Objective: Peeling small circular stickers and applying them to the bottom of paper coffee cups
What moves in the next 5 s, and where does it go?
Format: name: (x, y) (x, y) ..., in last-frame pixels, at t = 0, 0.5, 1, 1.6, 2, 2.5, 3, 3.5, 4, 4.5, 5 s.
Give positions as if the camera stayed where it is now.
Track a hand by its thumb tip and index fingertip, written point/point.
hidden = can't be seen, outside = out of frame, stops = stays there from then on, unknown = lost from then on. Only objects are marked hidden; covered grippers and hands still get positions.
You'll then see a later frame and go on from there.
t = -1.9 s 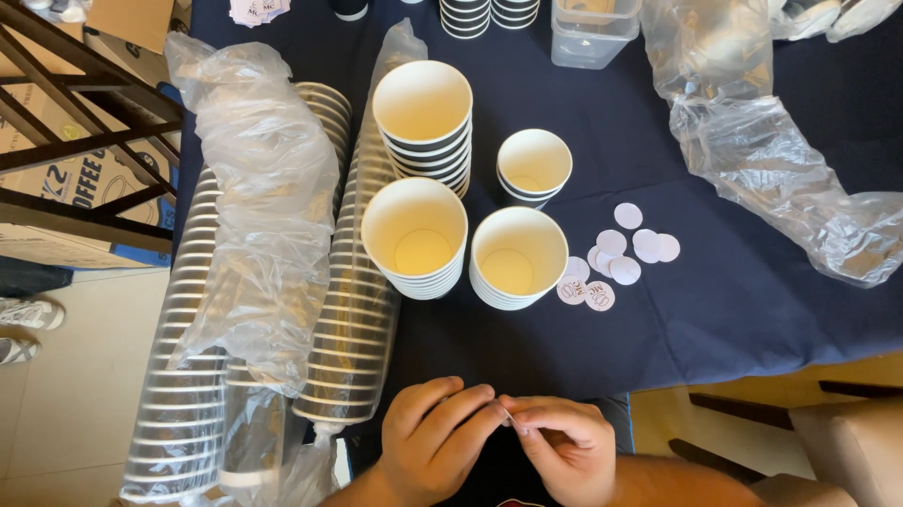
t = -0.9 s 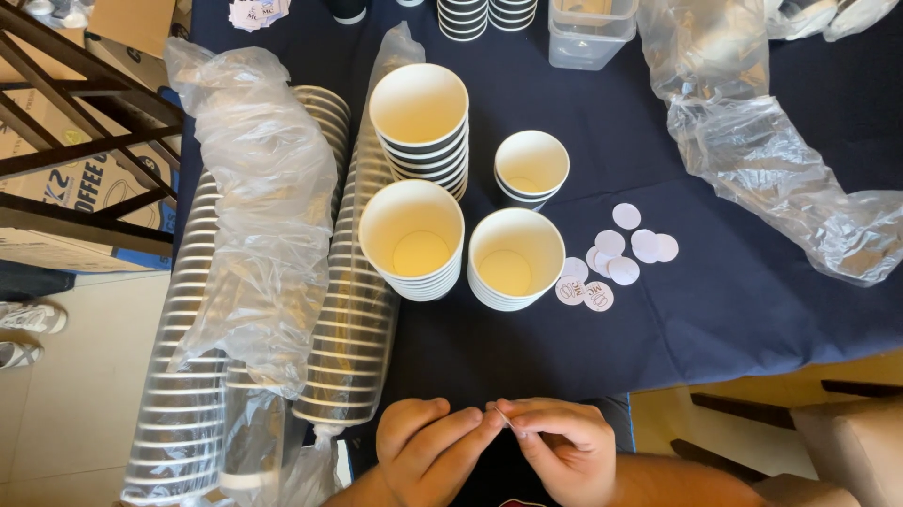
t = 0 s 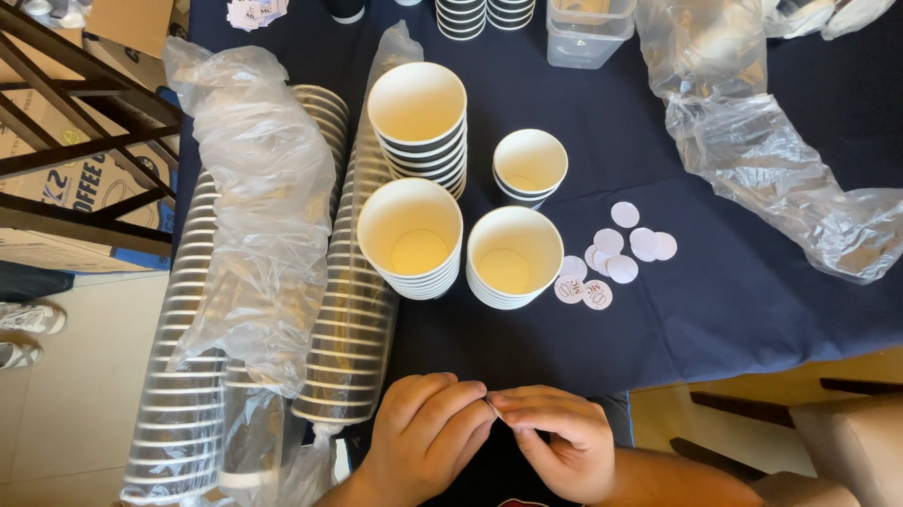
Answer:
round white logo sticker: (492, 406) (498, 412) (490, 409) (500, 431) (500, 438) (503, 431) (532, 385) (538, 335) (587, 425) (640, 482) (569, 414)
round white sticker backing: hidden hidden hidden hidden hidden hidden (468, 387) (471, 342) hidden hidden hidden
stack of black paper cups: (512, 262) (512, 262) (512, 262) (512, 262) (512, 262) (512, 262) (512, 262) (512, 262) (505, 319) (516, 368) (496, 345)
black paper cup: hidden hidden hidden hidden hidden hidden hidden hidden hidden (540, 449) (520, 412)
left hand: (484, 414)/(487, 404) (477, 428)/(491, 417) (479, 409)/(483, 415) (481, 416)/(482, 420) (495, 423)/(488, 418) (497, 420)/(490, 422) (448, 388)/(445, 389) (466, 344)/(461, 301) (534, 389)/(487, 313) (504, 442)/(531, 368) (514, 401)/(517, 349)
right hand: (513, 421)/(505, 420) (514, 423)/(507, 421) (511, 427)/(503, 426) (510, 431)/(500, 422) (507, 436)/(498, 432) (520, 438)/(504, 434) (552, 381)/(549, 380) (557, 327)/(557, 328) (608, 413)/(611, 417) (655, 465)/(651, 456) (584, 415)/(583, 417)

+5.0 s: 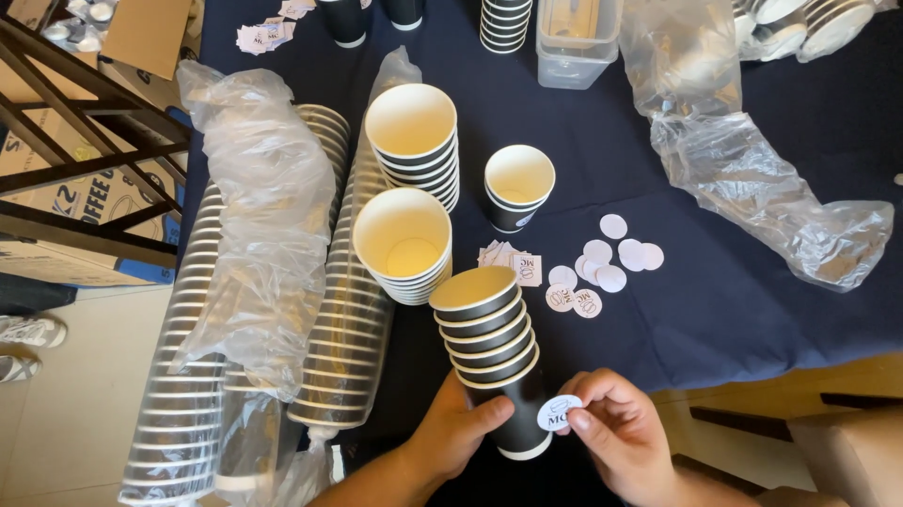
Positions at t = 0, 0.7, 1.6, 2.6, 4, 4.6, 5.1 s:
round white logo sticker: (560, 413) (527, 417) (517, 417) hidden hidden hidden hidden
round white sticker backing: hidden (463, 348) (463, 348) (463, 348) (463, 348) (483, 330) (657, 253)
stack of black paper cups: (490, 345) (503, 344) (495, 349) (441, 430) (401, 426) (429, 414) (480, 341)
black paper cup: (514, 413) (516, 407) (511, 413) (521, 421) (523, 170) stops
left hand: (508, 401)/(511, 353) (500, 378)/(519, 340) (516, 407)/(515, 353) (480, 476)/(472, 372) (446, 453)/(403, 374) (485, 439)/(431, 354) (513, 377)/(453, 307)
right hand: (574, 413)/(574, 416) (542, 421)/(550, 425) (557, 389)/(555, 402) (517, 423)/(498, 364) (525, 219)/(570, 155) (495, 338)/(499, 341) (646, 254)/(650, 230)

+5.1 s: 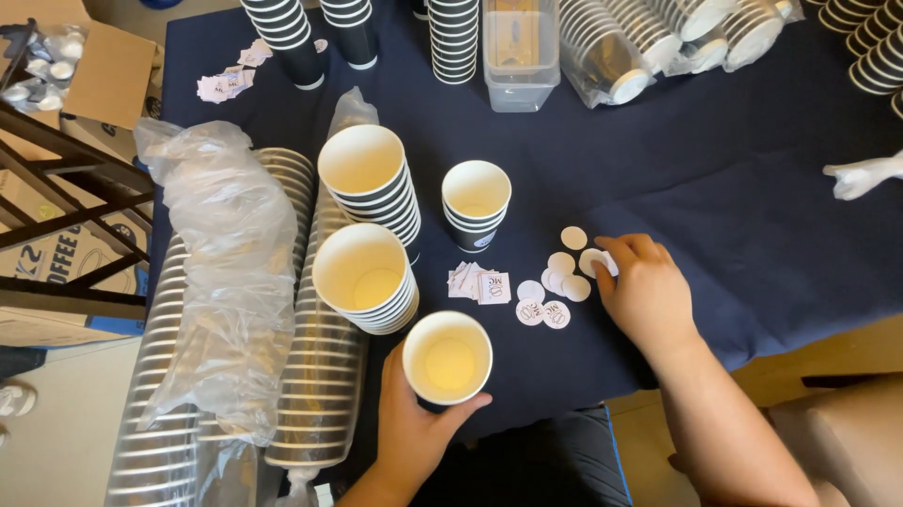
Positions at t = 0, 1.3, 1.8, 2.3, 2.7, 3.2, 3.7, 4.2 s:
stack of black paper cups: (447, 363) (470, 319) (470, 319) (470, 319) (470, 319) (457, 292) (451, 278) (451, 278)
round white logo sticker: (556, 314) (554, 486) (568, 492) (582, 497) (476, 417) (462, 367) (468, 372) (463, 354)
left hand: (483, 396)/(419, 332) (544, 490)/(551, 472) unknown
right hand: (600, 263)/(601, 240) (469, 443)/(454, 450) (375, 493)/outside (438, 434)/(473, 442) (475, 428)/(471, 404) (468, 362)/(458, 340) (462, 377)/(458, 372) (458, 369)/(453, 363)

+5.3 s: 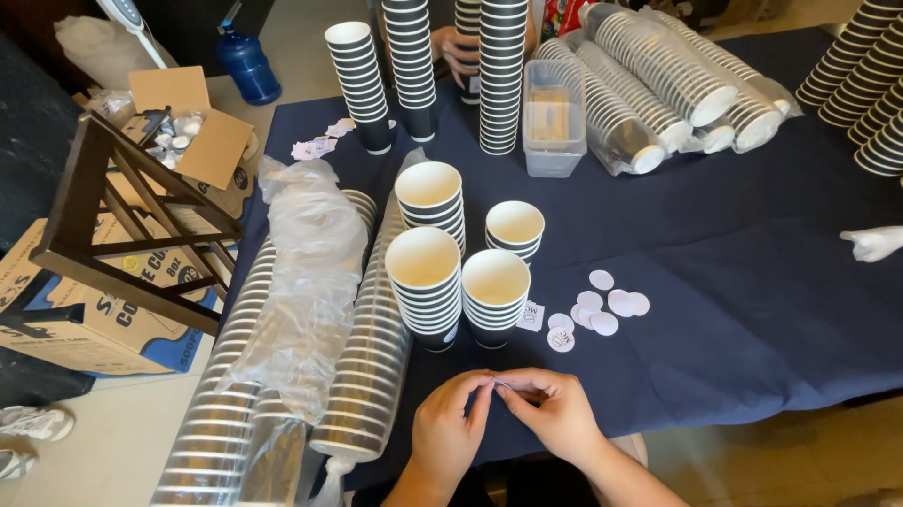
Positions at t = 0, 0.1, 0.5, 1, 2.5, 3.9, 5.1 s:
right hand: (499, 391)/(491, 379) (499, 391)/(490, 378) (501, 395)/(491, 377) (509, 396)/(503, 386) (509, 401)/(503, 391) stops

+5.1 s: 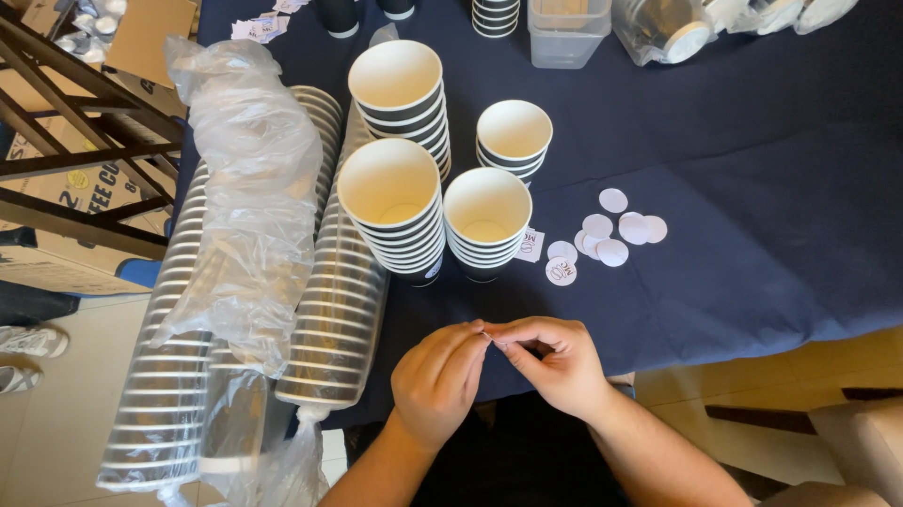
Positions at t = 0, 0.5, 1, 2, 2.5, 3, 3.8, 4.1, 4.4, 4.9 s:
round white logo sticker: (488, 334) (506, 337) (503, 344) (503, 344) (504, 343) (504, 345) (503, 344) (493, 351) (495, 340) (492, 342)
right hand: (499, 345)/(490, 338) (504, 342)/(494, 312) (503, 346)/(490, 316) (502, 346)/(489, 316) (501, 347)/(490, 316) (500, 347)/(489, 317) (500, 346)/(490, 328) (501, 348)/(502, 344) (502, 349)/(508, 342) (502, 356)/(504, 350)

